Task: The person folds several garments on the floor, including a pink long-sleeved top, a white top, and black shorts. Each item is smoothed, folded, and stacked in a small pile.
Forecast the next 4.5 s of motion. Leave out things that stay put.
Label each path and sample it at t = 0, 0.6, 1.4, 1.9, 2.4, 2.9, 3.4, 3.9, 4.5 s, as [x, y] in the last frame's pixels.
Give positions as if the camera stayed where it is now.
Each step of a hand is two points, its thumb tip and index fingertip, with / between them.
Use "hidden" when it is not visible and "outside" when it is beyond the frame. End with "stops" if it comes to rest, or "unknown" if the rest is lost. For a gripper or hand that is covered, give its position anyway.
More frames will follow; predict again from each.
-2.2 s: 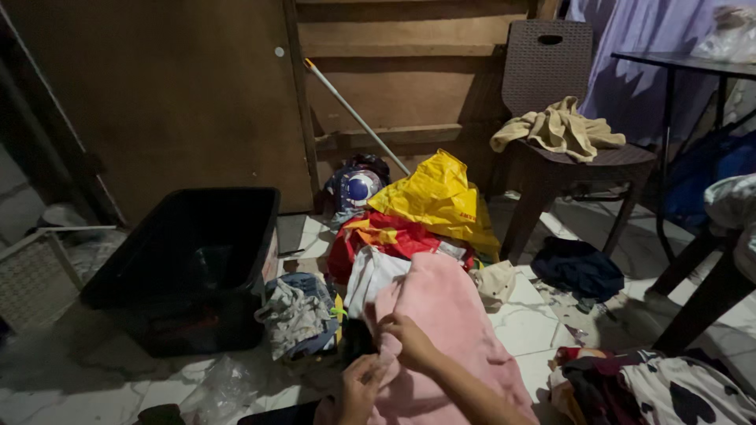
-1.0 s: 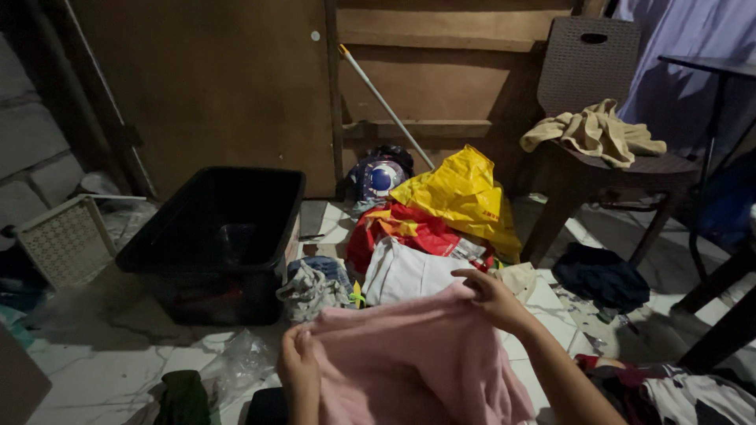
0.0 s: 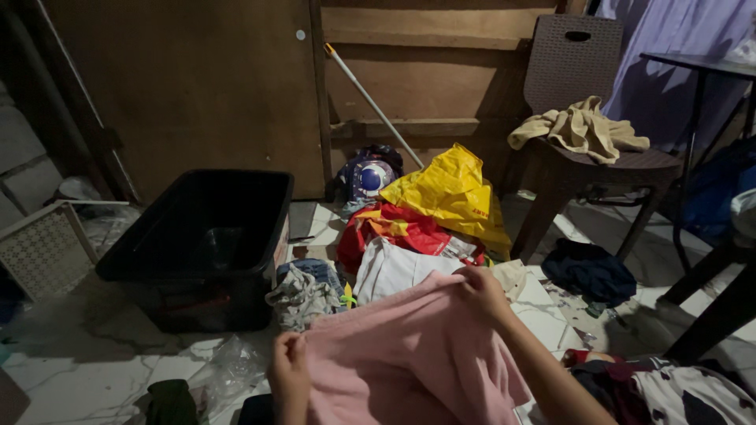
pink long-sleeved top with bear patch: [408, 354] [409, 350] [425, 378] [428, 389] [453, 271] [436, 270] [453, 249] [532, 238] [551, 262]
left hand: [300, 343]/[298, 339] [345, 343]/[332, 314] [396, 354]/[381, 319] [389, 366]/[401, 329] [397, 367]/[391, 346] [313, 349]/[313, 343] [477, 357]/[444, 330] [418, 320]/[403, 317] [403, 401]/[393, 388]
right hand: [457, 284]/[453, 277] [450, 277]/[447, 286] [407, 343]/[410, 335] [405, 349]/[395, 317] [454, 183]/[455, 168] [466, 161]/[457, 119] [468, 109]/[476, 81] [635, 81]/[652, 50] [616, 120]/[617, 111]

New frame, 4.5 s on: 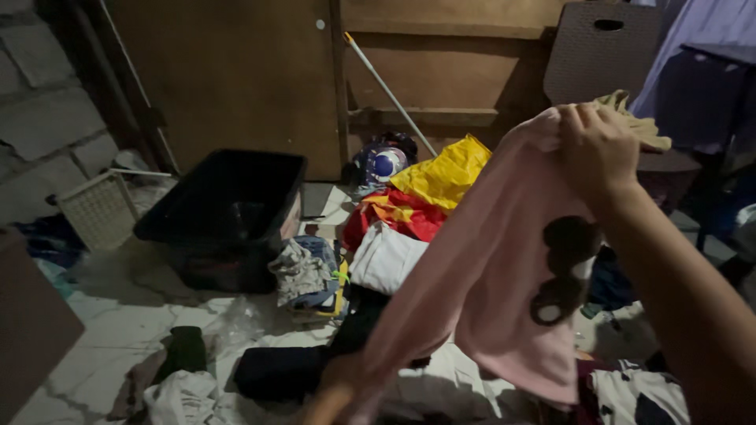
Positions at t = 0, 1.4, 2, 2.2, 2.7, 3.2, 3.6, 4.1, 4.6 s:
pink long-sleeved top with bear patch: [508, 260] [534, 242] [424, 164] [386, 226] [436, 267] [398, 280] [395, 281] [402, 283] [407, 285]
left hand: [371, 372]/[365, 359] [194, 295]/[200, 277] [81, 196]/[79, 188] [105, 243]/[98, 232] [93, 267]/[87, 264] [291, 329]/[278, 312] [389, 353]/[390, 343] [422, 343]/[419, 320] [423, 336]/[424, 333]
right hand: [567, 128]/[569, 119] [669, 130]/[684, 115] [558, 87]/[579, 83] [542, 195]/[567, 184] [518, 164]/[534, 149] [420, 270]/[415, 256] [454, 333]/[449, 326] [449, 353]/[455, 331] [441, 359]/[445, 351]

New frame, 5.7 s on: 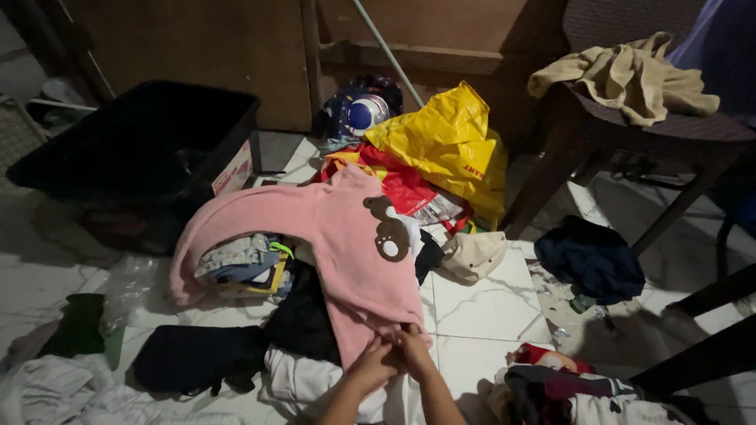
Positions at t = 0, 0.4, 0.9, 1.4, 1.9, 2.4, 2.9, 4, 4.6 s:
left hand: [399, 370]/[402, 345] [387, 357]/[379, 332] [383, 310]/[376, 303] [367, 350]/[372, 349] [390, 341]/[386, 320] [383, 322]/[382, 312] [384, 328]/[384, 319] [395, 337]/[392, 330] [387, 324]/[394, 312]
right hand: [394, 329]/[395, 322] [408, 316]/[414, 308] [393, 330]/[414, 312] [420, 319]/[424, 311] [407, 326]/[406, 315] [394, 333]/[391, 319] [380, 334]/[393, 304] [408, 333]/[414, 336] [405, 346]/[413, 334]

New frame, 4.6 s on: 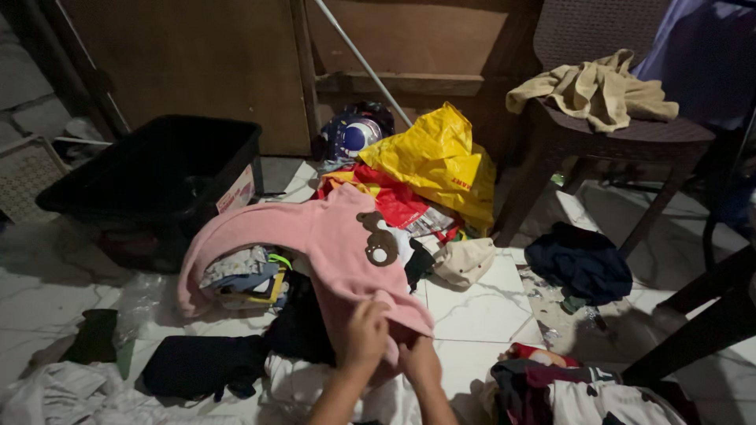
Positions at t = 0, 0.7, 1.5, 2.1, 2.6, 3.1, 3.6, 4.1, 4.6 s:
left hand: [381, 316]/[387, 304] [391, 303]/[393, 290] [385, 327]/[401, 330] [357, 349]/[359, 355] [345, 387]/[351, 367] [357, 366]/[330, 346] [318, 288]/[309, 288] [293, 236]/[295, 247] [276, 228]/[285, 224]
right hand: [401, 343]/[410, 333] [416, 341]/[419, 337] [433, 332]/[434, 323] [409, 338]/[412, 344] [374, 322]/[379, 304] [359, 355]/[363, 325] [348, 380]/[357, 336] [350, 387]/[357, 337] [351, 390]/[358, 339]

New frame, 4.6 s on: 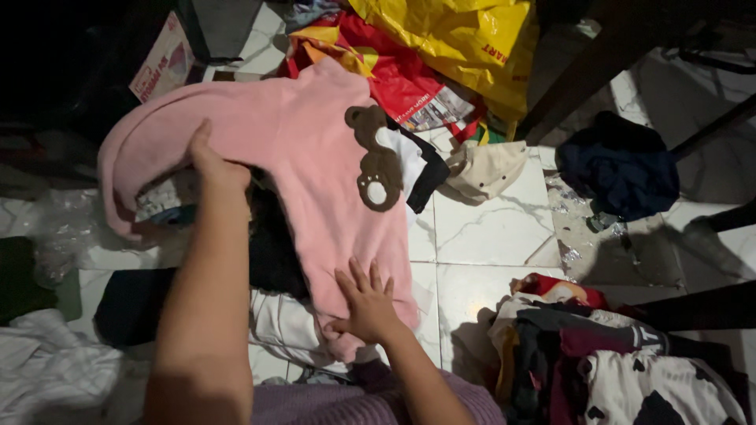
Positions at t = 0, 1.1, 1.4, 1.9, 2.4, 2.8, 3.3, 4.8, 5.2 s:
pink long-sleeved top with bear patch: [327, 183] [316, 189] [320, 197] [326, 213] [339, 217] [333, 215] [330, 215] [321, 223] [328, 229]
left hand: [207, 123]/[223, 112] [97, 128]/[73, 112] [279, 189]/[288, 156] [343, 258]/[328, 209] [317, 176]/[305, 162] [342, 241]/[342, 217] [295, 190]/[290, 174] [301, 230]/[312, 229] [263, 198]/[285, 191]
right hand: [331, 330]/[338, 270] [335, 329]/[342, 272] [335, 327]/[343, 274] [373, 260]/[357, 257] [389, 261]/[380, 253] [401, 254]/[401, 251] [385, 256]/[386, 252] [400, 270]/[379, 258] [397, 281]/[381, 261]

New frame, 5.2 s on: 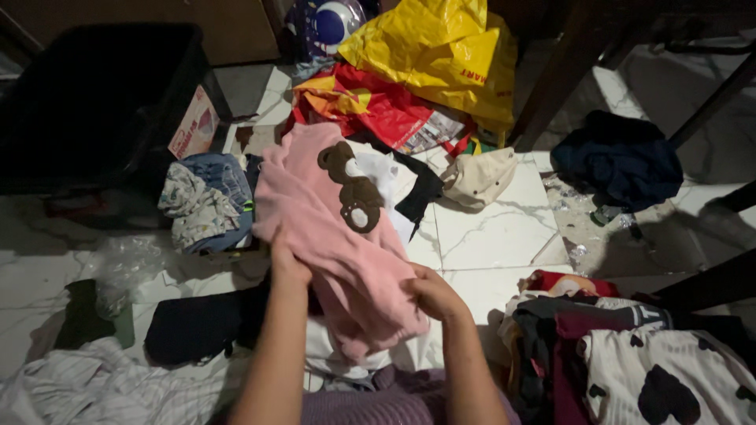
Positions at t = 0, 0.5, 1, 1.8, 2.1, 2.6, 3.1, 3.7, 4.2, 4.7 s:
pink long-sleeved top with bear patch: [339, 244] [333, 234] [336, 236] [331, 236] [328, 235] [332, 237] [327, 233] [353, 306] [329, 238] [309, 233]
left hand: [282, 223]/[301, 216] [248, 176]/[261, 165] [266, 183]/[274, 180] [378, 264]/[368, 235] [367, 272]/[366, 250] [331, 319]/[353, 281] [322, 265]/[329, 238] [325, 356]/[357, 331] [265, 231]/[288, 219] [280, 261]/[254, 246]
right hand: [403, 283]/[388, 268] [392, 290]/[376, 259] [390, 292]/[370, 277] [393, 280]/[394, 271] [393, 287]/[414, 278] [381, 288]/[390, 299] [405, 263]/[371, 269] [448, 329]/[413, 314] [359, 275]/[361, 244] [332, 297]/[330, 265]

